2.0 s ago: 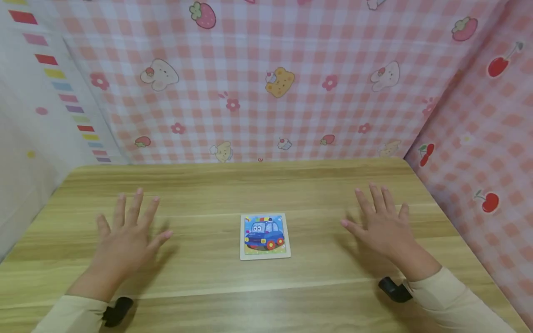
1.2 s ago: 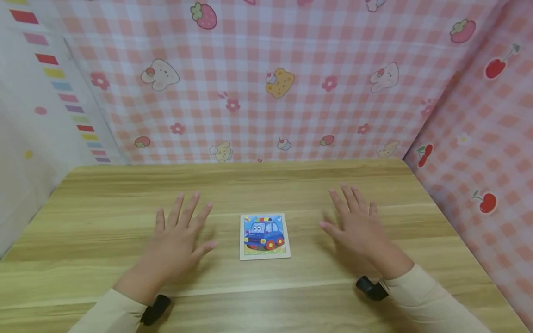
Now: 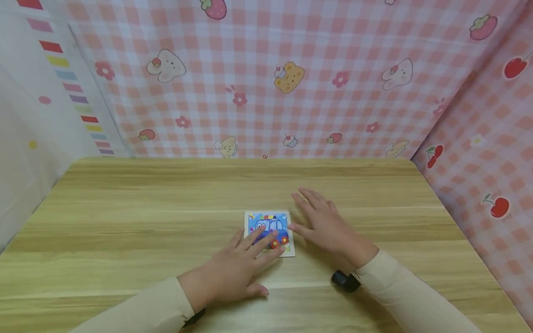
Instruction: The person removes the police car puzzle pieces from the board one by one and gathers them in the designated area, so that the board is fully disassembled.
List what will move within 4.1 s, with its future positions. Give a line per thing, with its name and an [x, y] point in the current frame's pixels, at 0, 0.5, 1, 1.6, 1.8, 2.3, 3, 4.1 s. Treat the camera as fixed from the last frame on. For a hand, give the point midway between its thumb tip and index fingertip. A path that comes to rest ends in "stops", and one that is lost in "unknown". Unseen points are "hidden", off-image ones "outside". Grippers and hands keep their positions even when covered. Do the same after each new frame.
left hand: [276, 265] [278, 274] [276, 277] stops
right hand: [288, 206] [277, 208] [267, 209] [259, 214] [257, 215] stops

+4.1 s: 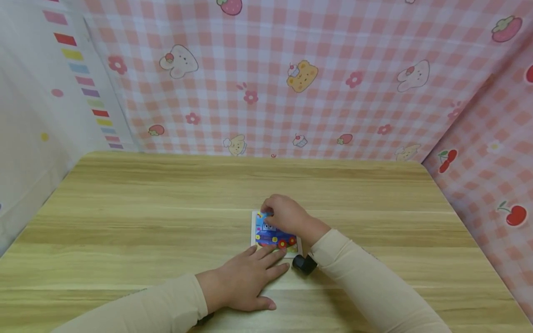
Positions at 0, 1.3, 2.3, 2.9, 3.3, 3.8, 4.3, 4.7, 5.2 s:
blue corner puzzle piece with yellow mark: [261, 219] [262, 219] [262, 220] [279, 207] [298, 208] [310, 216] [313, 217] stops
right hand: [262, 215] [262, 215] [261, 214] [279, 202] [296, 204] [307, 210] [309, 212] stops

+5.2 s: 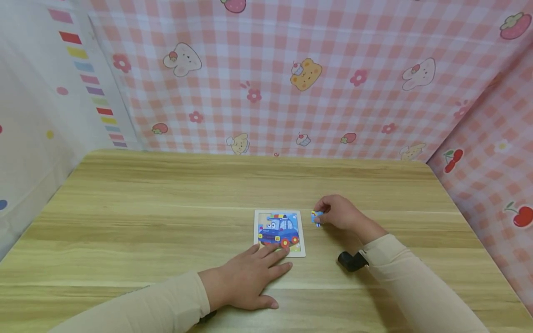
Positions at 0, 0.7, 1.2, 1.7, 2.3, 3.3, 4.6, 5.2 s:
puzzle piece with police siren lights: [277, 217] [277, 217] [277, 217] [277, 217] [276, 217] [276, 217] [306, 203] [326, 205]
right hand: [311, 214] [299, 208] [281, 212] [275, 215] [274, 215] [275, 215] [304, 201] [323, 202]

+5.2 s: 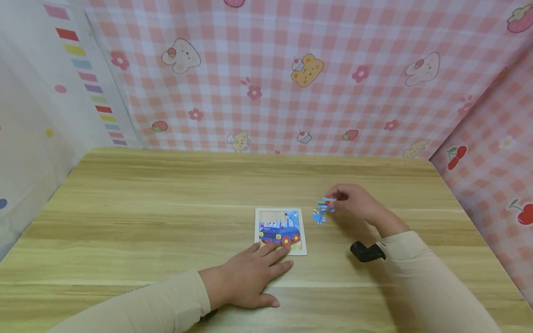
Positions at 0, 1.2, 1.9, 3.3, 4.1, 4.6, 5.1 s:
puzzle piece with police siren lights: [327, 203] [341, 214] stops
right hand: [324, 200] [336, 211] [335, 213] [317, 198] [291, 209] [287, 214] [287, 214]

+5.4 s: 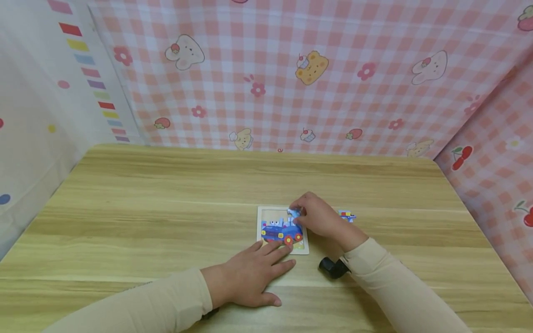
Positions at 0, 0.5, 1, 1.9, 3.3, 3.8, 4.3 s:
light blue corner puzzle piece with dark dot: [294, 214] [293, 214] [292, 213] [313, 198] [365, 204] [370, 212] [371, 214]
right hand: [290, 212] [288, 212] [288, 211] [309, 194] [356, 201] [361, 207] [362, 210]

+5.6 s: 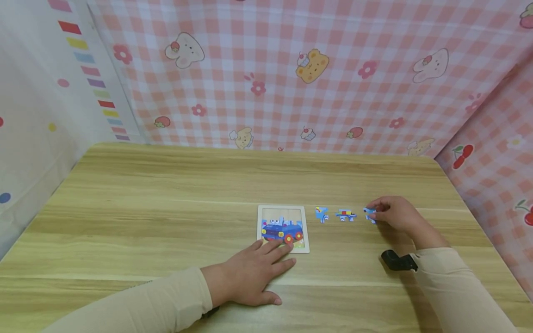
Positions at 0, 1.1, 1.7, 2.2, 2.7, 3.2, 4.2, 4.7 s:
right hand: [361, 210] [337, 198] [305, 204] [284, 211] [271, 216] [267, 221] stops

